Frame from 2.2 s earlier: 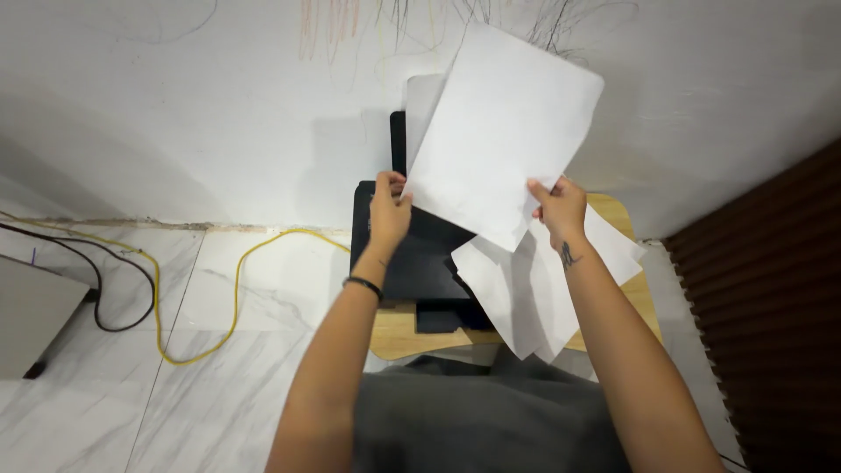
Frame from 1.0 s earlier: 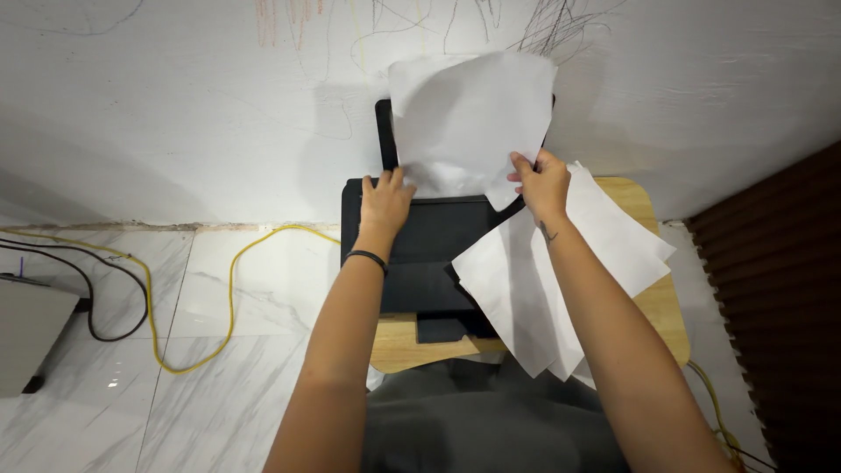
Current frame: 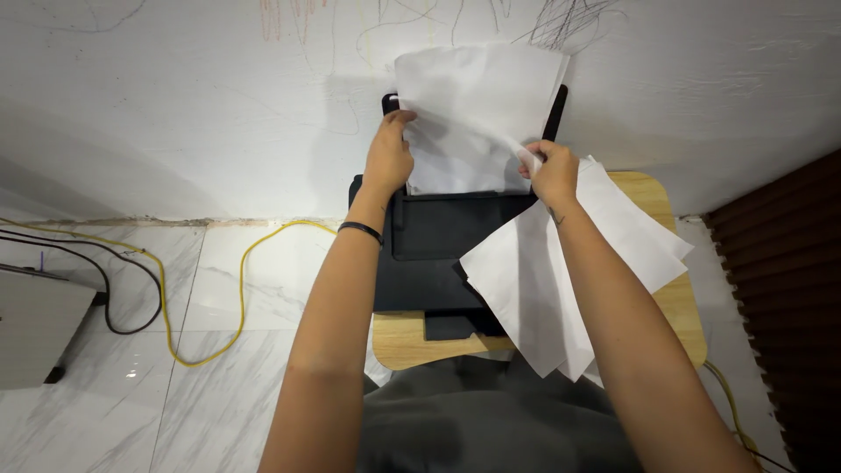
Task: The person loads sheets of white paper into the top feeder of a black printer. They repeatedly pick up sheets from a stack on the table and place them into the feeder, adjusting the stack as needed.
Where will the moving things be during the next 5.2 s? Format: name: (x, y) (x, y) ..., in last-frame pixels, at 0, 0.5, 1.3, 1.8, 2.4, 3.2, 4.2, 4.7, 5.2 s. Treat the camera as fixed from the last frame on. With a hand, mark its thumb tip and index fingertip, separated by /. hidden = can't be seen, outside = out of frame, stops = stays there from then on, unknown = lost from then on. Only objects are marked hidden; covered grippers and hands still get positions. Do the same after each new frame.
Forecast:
white paper sheet: (469, 142) (476, 119) (477, 114) (477, 114) hidden hidden hidden hidden hidden
white paper sheet: (549, 273) (549, 273) (564, 253) (548, 215) (514, 132) (470, 118) (482, 133) stops
left hand: (401, 143)/(408, 112) (397, 130)/(414, 78) (490, 254)/(470, 230) (447, 225)/(440, 222) (411, 233)/(410, 208) (419, 200)/(420, 181) (407, 164)/(424, 150) (491, 210)/(486, 187) (418, 160)/(422, 143)
right hand: (524, 156)/(524, 154) (552, 94)/(553, 99) (583, 212)/(599, 206) (599, 224)/(625, 233) (563, 148)/(563, 157) (527, 114)/(529, 111) (532, 128)/(537, 130) (534, 126)/(539, 125) (537, 132)/(548, 121)

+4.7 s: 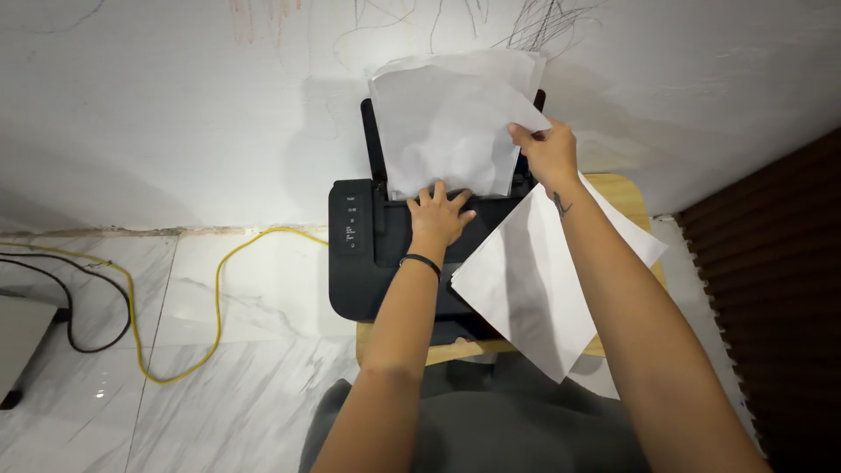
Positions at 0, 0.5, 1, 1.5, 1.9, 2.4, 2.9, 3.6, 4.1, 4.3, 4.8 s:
left hand: (473, 214)/(466, 190) (397, 165)/(399, 148) (396, 143)/(381, 110) (397, 138)/(388, 119) (399, 152)/(388, 119) (388, 102)/(397, 59) (397, 92)/(393, 64) (386, 220)/(381, 196) (401, 280)/(399, 257) (408, 280)/(406, 264) (401, 261)/(401, 253)
right hand: (510, 129)/(516, 128) (514, 134)/(525, 124) (516, 125)/(537, 89) (513, 132)/(526, 118) (531, 130)/(531, 131) (527, 86)/(542, 54) (533, 80)/(536, 69) (546, 157)/(550, 148) (514, 233)/(519, 226) (510, 242)/(517, 232) (457, 303)/(470, 251)

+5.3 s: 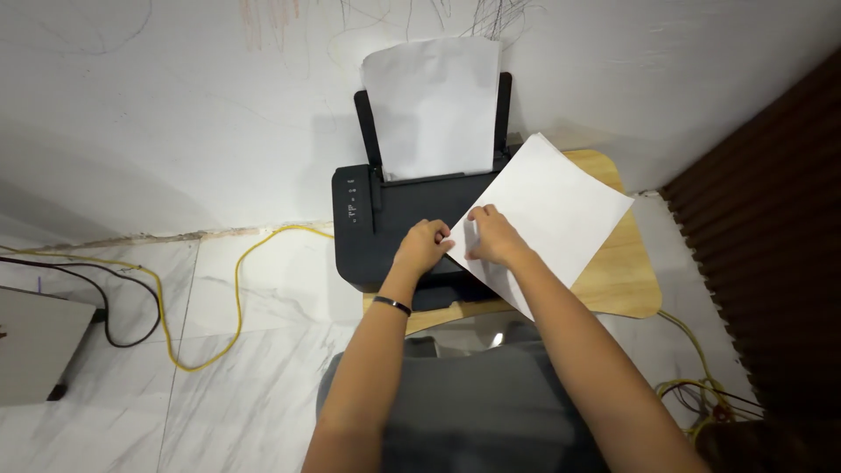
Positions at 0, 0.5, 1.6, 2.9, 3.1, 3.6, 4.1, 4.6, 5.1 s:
white paper sheet: (539, 223) (539, 224) (538, 223) (448, 93) (432, 91) (433, 103) (439, 108) (437, 108) (449, 104)
left hand: (450, 243)/(445, 235) (457, 243)/(454, 235) (457, 243)/(454, 232) (383, 163)/(386, 159) (386, 168)/(395, 160) (380, 176)/(393, 168) (379, 154)/(384, 143) (381, 129)/(372, 101) (393, 133)/(387, 115)
right hand: (469, 261)/(470, 220) (477, 262)/(477, 223) (476, 261)/(475, 221) (488, 102)/(491, 114) (477, 99)/(480, 106) (478, 125)/(480, 129) (487, 110)/(491, 109) (495, 109)/(504, 105) (495, 119)/(496, 121)

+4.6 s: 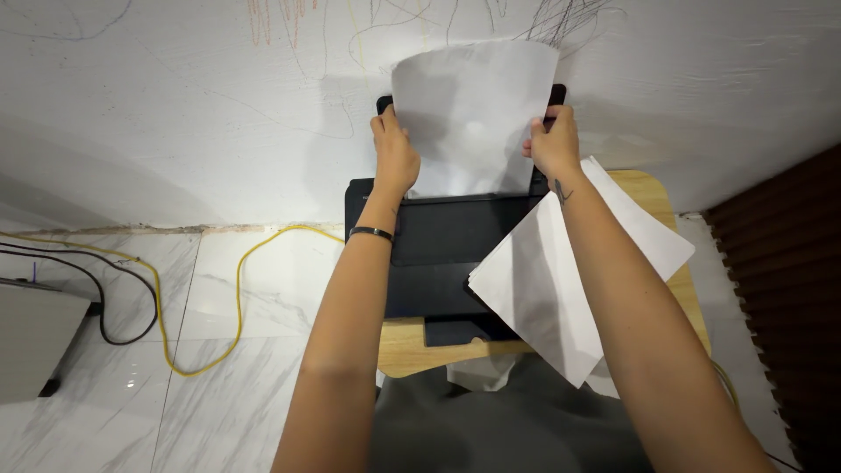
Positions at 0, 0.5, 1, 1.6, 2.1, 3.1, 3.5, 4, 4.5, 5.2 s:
white paper sheet: (577, 268) (577, 268) (577, 268) (577, 268) (588, 273) (568, 265) (582, 272) (587, 268) (592, 269) (595, 270)
left hand: (401, 135)/(392, 103) (413, 139)/(408, 118) (460, 227)/(459, 225) (458, 269)/(464, 263) (479, 266)/(483, 261) (468, 254)/(462, 244) (504, 285)/(492, 246) (505, 275)/(490, 243) (507, 269)/(501, 258) (512, 274)/(505, 261)
right hand: (535, 119)/(546, 114) (535, 132)/(535, 133) (539, 209)/(548, 209) (492, 314)/(511, 271) (519, 274)/(531, 272) (471, 293)/(483, 283) (486, 302)/(502, 278) (500, 287)/(508, 276) (516, 258)/(516, 266) (520, 261)/(517, 269)

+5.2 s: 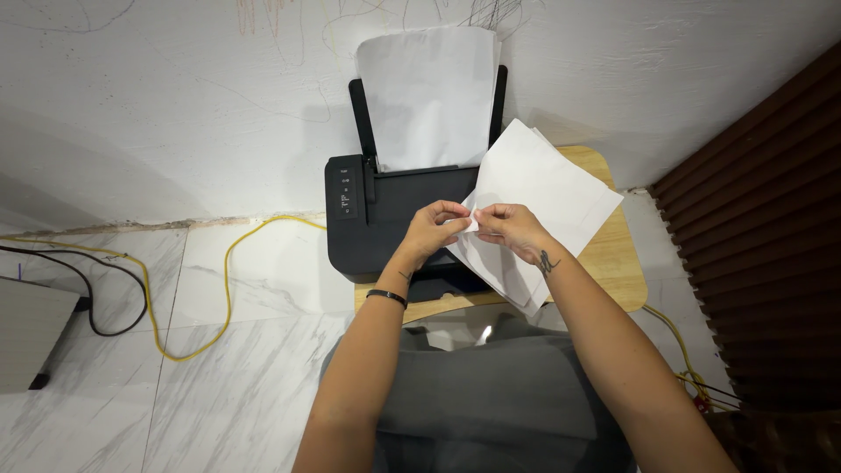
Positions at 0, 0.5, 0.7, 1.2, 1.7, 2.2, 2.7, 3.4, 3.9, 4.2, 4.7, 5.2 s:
white paper sheet: (536, 210) (539, 210) (539, 211) (537, 210) (543, 210) (533, 207) (445, 144) (429, 77) (444, 96) (457, 112) (429, 118) (434, 104)
left hand: (469, 221)/(464, 214) (474, 228)/(466, 217) (473, 222)/(467, 223) (464, 217)/(459, 217) (442, 229)/(438, 217) (476, 240)/(465, 187) (407, 192)/(397, 176) (375, 165)/(377, 152) (430, 184)/(440, 168) (408, 185)/(418, 164) (364, 181)/(373, 165) (371, 186)/(384, 167)
right hand: (477, 213)/(476, 222) (479, 212)/(478, 221) (479, 210)/(476, 219) (474, 215)/(483, 212) (509, 178)/(518, 176) (470, 174)/(480, 168) (503, 112)/(553, 55) (501, 56)/(503, 44) (519, 66)/(520, 55) (530, 78)/(529, 68) (479, 77)/(479, 70) (487, 58)/(491, 57)

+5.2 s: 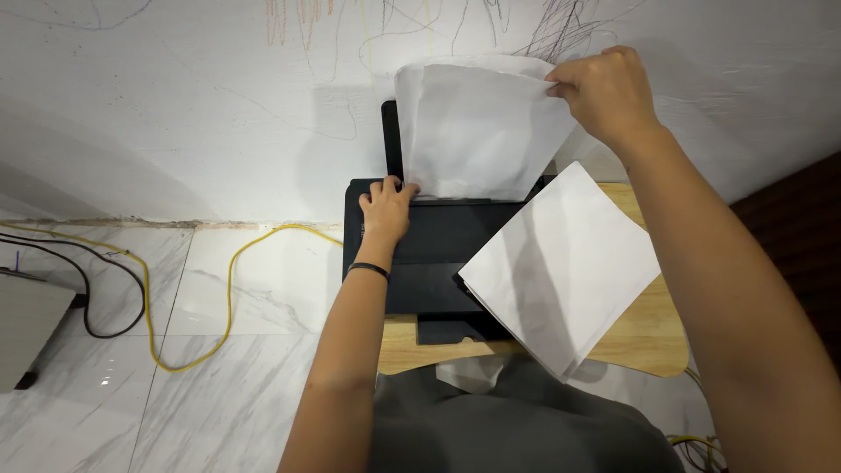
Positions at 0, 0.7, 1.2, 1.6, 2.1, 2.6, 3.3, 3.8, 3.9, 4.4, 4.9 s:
white paper sheet: (565, 268) (565, 268) (565, 268) (565, 268) (565, 268) (576, 264) stops
left hand: (399, 209)/(415, 189) (397, 207)/(412, 191) (396, 197)/(406, 175) (401, 186)/(409, 155) (459, 246)/(450, 235) (479, 272)/(475, 256) (494, 281)/(495, 255) (504, 278)/(493, 253) (504, 280)/(497, 255) (516, 282)/(507, 254) (521, 282)/(510, 253)
right hand: (552, 86)/(556, 85) (544, 83)/(546, 83) (531, 90)/(533, 87) (534, 86)/(529, 78) (558, 216)/(579, 200) (534, 298)/(552, 273) (488, 306)/(514, 275) (495, 298)/(510, 284) (494, 298)/(514, 284) (506, 296)/(516, 282) (518, 295)/(516, 278)

